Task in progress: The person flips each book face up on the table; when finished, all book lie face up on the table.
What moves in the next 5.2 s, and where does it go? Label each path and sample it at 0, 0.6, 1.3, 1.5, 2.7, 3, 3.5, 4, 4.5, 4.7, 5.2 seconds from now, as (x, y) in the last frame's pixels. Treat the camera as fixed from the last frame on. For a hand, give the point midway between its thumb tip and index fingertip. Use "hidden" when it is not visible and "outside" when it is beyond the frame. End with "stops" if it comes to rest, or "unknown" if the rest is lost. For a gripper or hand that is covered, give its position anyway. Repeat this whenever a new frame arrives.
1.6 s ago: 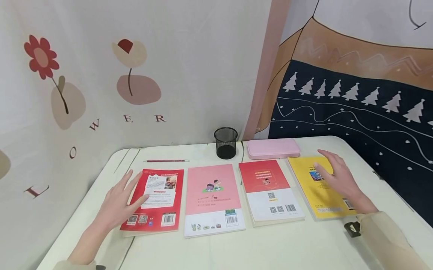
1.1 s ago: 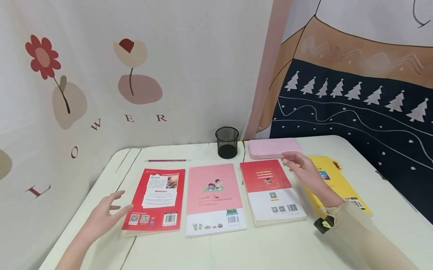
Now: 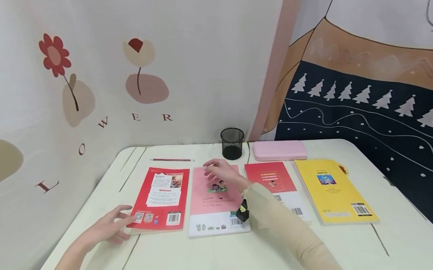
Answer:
red storybook with colorful illustrated front cover: (160, 197) (160, 197) (162, 198) (163, 198) (164, 198) (166, 193) (172, 183) (174, 183) (175, 183) stops
left hand: (126, 215) (129, 219) (129, 220) (129, 220) (130, 222) (132, 219) (134, 206) (136, 201) (137, 203) (138, 203) (142, 203)
right hand: (198, 167) (181, 172) (180, 175) (181, 173) (184, 170) (188, 164) (197, 155) (197, 150) stops

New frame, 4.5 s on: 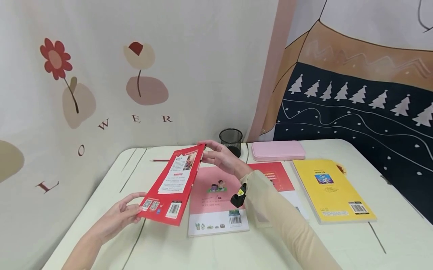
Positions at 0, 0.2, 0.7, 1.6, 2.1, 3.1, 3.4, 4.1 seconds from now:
red storybook with colorful illustrated front cover: (174, 182) (175, 182) (176, 182) (173, 179) (175, 175) (173, 170) (167, 167) (171, 172)
left hand: (137, 203) (138, 203) (142, 203) (139, 209) (138, 203) (132, 194) (131, 193) (135, 196)
right hand: (194, 149) (194, 148) (196, 147) (201, 146) (204, 144) (201, 154) (199, 160) (201, 163)

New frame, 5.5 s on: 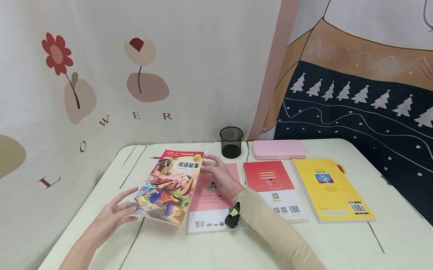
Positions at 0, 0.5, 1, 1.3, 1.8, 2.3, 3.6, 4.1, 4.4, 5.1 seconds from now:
red storybook with colorful illustrated front cover: (171, 185) (164, 187) (159, 193) (156, 194) (151, 195) stops
left hand: (129, 198) (127, 205) (121, 212) (119, 214) (115, 214) (115, 214) (166, 202) (178, 210) (179, 214) (183, 219)
right hand: (197, 162) (187, 165) (178, 171) (175, 173) (170, 175) (170, 173) (205, 164) (220, 163) (224, 163) (226, 166)

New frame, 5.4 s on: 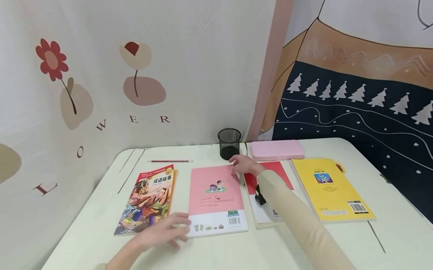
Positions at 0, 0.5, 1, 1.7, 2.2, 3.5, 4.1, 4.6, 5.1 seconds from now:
pink book with white band: (216, 200) (216, 198) (216, 198) (216, 195) (216, 193) (216, 184) stops
left hand: (183, 225) (183, 225) (183, 225) (180, 215) (182, 216) (177, 203) (180, 205) (184, 208) (187, 214)
right hand: (224, 167) (227, 160) (229, 163) (231, 160) (232, 158) (236, 150) (236, 145) (235, 141) (236, 141)

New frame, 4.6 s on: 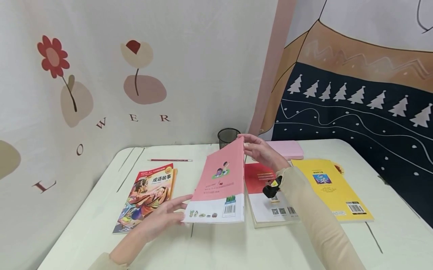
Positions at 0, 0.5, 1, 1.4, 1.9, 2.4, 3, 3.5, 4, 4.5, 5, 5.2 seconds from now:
pink book with white band: (219, 181) (218, 184) (217, 181) (214, 178) (213, 172) (208, 174) (205, 179) (201, 183) (201, 190) (202, 193) (204, 198) (206, 199)
left hand: (183, 207) (187, 212) (186, 212) (186, 214) (185, 210) (184, 214) (181, 215) (183, 220) (190, 228) (194, 233) (196, 238) (195, 240)
right hand: (235, 141) (236, 140) (237, 138) (238, 137) (234, 135) (225, 134) (218, 136) (209, 141) (201, 150) (199, 158) (198, 162) (202, 160)

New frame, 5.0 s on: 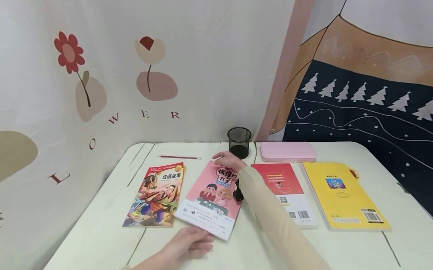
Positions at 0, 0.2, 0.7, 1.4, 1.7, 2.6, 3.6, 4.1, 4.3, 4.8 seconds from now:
left hand: (203, 237) (202, 240) (194, 216) (179, 201) (180, 205) (181, 223) (181, 227) (180, 224) (180, 223) (179, 220)
right hand: (207, 161) (211, 159) (223, 161) (230, 168) (228, 169) (233, 169) (231, 170) (229, 168) (229, 167) (227, 165)

